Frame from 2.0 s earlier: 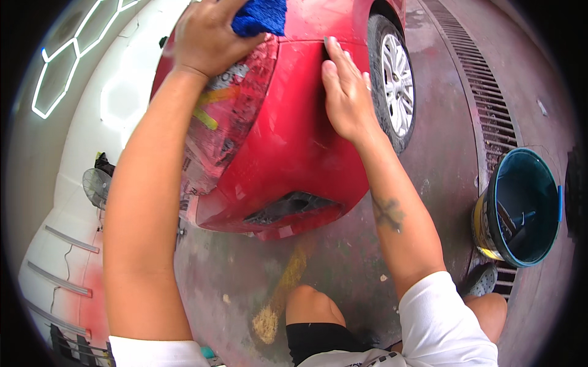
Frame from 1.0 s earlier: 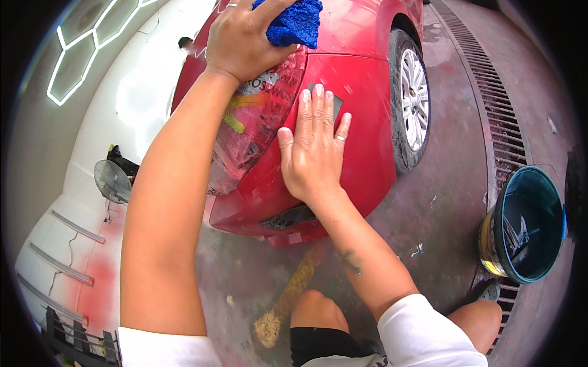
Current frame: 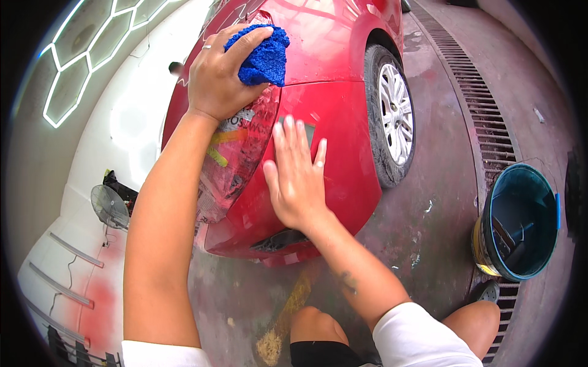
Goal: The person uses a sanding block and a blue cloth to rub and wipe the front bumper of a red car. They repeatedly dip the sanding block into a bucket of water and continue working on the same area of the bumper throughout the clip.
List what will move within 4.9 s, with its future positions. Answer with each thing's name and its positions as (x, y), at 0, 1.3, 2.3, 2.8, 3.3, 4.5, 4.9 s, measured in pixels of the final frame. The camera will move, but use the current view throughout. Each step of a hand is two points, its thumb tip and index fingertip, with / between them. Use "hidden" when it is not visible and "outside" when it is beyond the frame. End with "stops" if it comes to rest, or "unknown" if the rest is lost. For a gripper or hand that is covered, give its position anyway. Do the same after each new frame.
gray sandpaper sanding block: (298, 135) (360, 96) (318, 119) (300, 140) (297, 102) (308, 182) (291, 170)
left hand: (264, 74)/(275, 30) (255, 75)/(268, 31) (256, 76)/(266, 32) (257, 71)/(269, 28) (257, 74)/(267, 31) (259, 70)/(273, 29) (257, 68)/(262, 31)
right hand: (266, 157)/(282, 119) (343, 107)/(351, 89) (284, 146)/(302, 111) (274, 164)/(289, 126) (268, 136)/(285, 99) (283, 217)/(296, 180) (262, 198)/(278, 158)

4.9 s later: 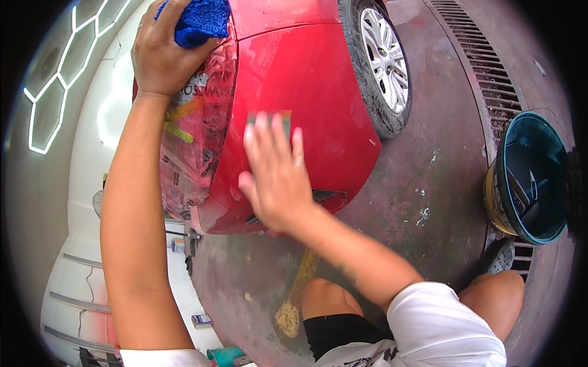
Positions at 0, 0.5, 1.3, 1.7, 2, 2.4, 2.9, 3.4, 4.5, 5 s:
blue microfiber cloth: (202, 20) (206, 19) (199, 24) (198, 13) (198, 14) (199, 16) (177, 21) (187, 21) hidden hidden
gray sandpaper sanding block: (269, 129) (257, 151) (333, 148) (360, 148) (339, 162) (401, 177) (401, 146) (369, 157) (370, 140) (351, 129)
right hand: (241, 167)/(251, 119) (231, 187)/(238, 140) (310, 41)/(317, 23) (335, 160)/(354, 145) (323, 170)/(345, 159) (402, 169)/(401, 170) (397, 152)/(402, 157) (360, 159)/(371, 150) (367, 146)/(375, 141) (341, 144)/(357, 131)

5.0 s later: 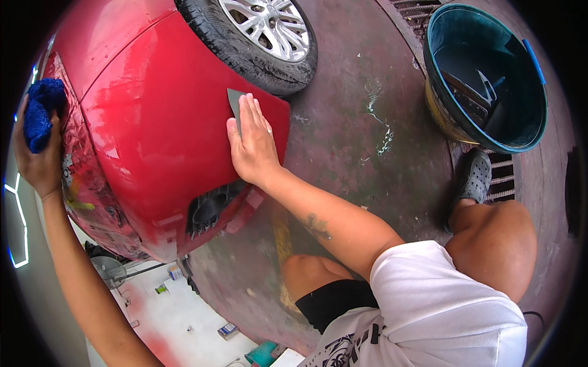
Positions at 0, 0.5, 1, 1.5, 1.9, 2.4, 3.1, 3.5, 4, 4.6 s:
gray sandpaper sanding block: (238, 105) (269, 104) (242, 96) (245, 101) (212, 97) (175, 42) (163, 52) (153, 40) (178, 91) (165, 100)
right hand: (232, 126)/(249, 102) (262, 113)/(275, 101) (232, 113)/(246, 90) (236, 119)/(248, 92) (203, 111)/(209, 76) (172, 64)/(185, 29) (166, 79)/(170, 39) (154, 61)/(161, 25) (171, 127)/(163, 93) (154, 140)/(152, 93)

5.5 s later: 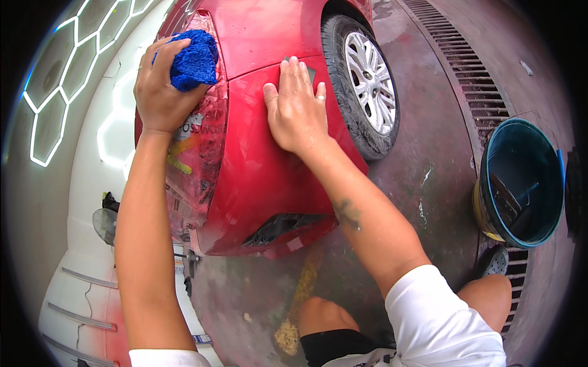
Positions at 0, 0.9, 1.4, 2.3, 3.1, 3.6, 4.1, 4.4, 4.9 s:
blue microfiber cloth: (194, 61) (196, 62) (196, 62) (192, 60) hidden hidden hidden hidden (204, 72)
gray sandpaper sanding block: (300, 77) (298, 74) (310, 65) (261, 86) (346, 144) hidden hidden hidden hidden
teal bucket with yellow label: (519, 183) (519, 183) (519, 183) (519, 183) (519, 183) (519, 183) (519, 183) (512, 183) (519, 202)
right hand: (259, 101)/(282, 70) (280, 101)/(284, 72) (302, 92)/(303, 64) (243, 122)/(252, 88) (324, 163)/(343, 142) (390, 100)/(395, 84) (524, 144)/(524, 130) (491, 150)/(494, 169) (505, 264)/(509, 249)

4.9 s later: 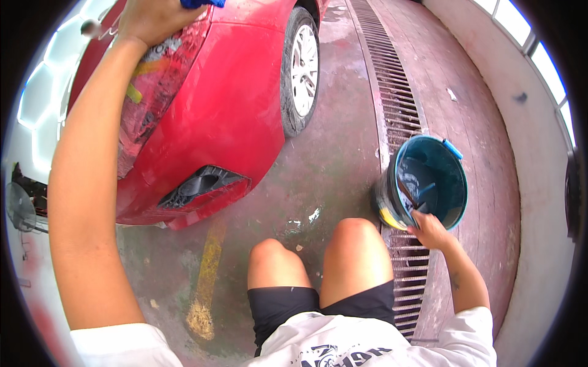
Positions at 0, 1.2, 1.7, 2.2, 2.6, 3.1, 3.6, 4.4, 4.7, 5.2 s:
blue microfiber cloth: (202, 3) (438, 162) (417, 203) hidden hidden hidden (442, 168) (194, 118) (153, 184) (133, 204)
gray sandpaper sanding block: hidden hidden (385, 204) hidden hidden hidden hidden (427, 143) (439, 159) (452, 177)
teal bucket with yellow label: (423, 183) (427, 201) stops
left hand: (204, 4)/outside (435, 175)/(438, 150) (393, 209)/(392, 196) (351, 241)/(348, 221) (369, 248)/(370, 230) (368, 238)/(364, 226) (412, 175)/(388, 149) (201, 138)/(188, 108) (163, 199)/(144, 179) (136, 200)/(125, 209)
right hand: (411, 231)/(413, 219) (422, 170)/(409, 175) (415, 207)/(413, 186) (418, 214)/(418, 204) (420, 216)/(421, 207) (419, 213)/(421, 206) (456, 149)/(444, 147) (430, 149)/(430, 138) (434, 202)/(432, 195) (454, 184)/(456, 161)

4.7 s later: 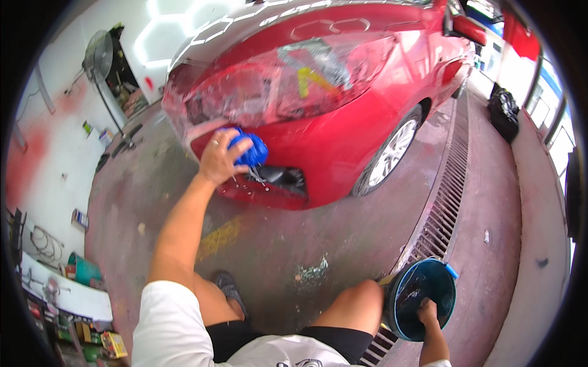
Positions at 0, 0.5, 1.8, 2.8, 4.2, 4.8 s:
blue microfiber cloth: (249, 150) (217, 149) (230, 161) (222, 163) (221, 164) (226, 161)
gray sandpaper sanding block: (442, 274) (443, 296) (301, 151) hidden (287, 148) (317, 143)
left hand: (244, 165)/(249, 141) (224, 148)/(207, 146) (232, 160)/(216, 155) (224, 161)/(209, 156) (224, 161)/(209, 157) (229, 161)/(212, 156)
right hand: (418, 311)/(420, 305) (442, 301)/(454, 286) (323, 160)/(295, 148) (451, 284)/(454, 285) (306, 152)/(278, 142) (334, 146)/(305, 136)

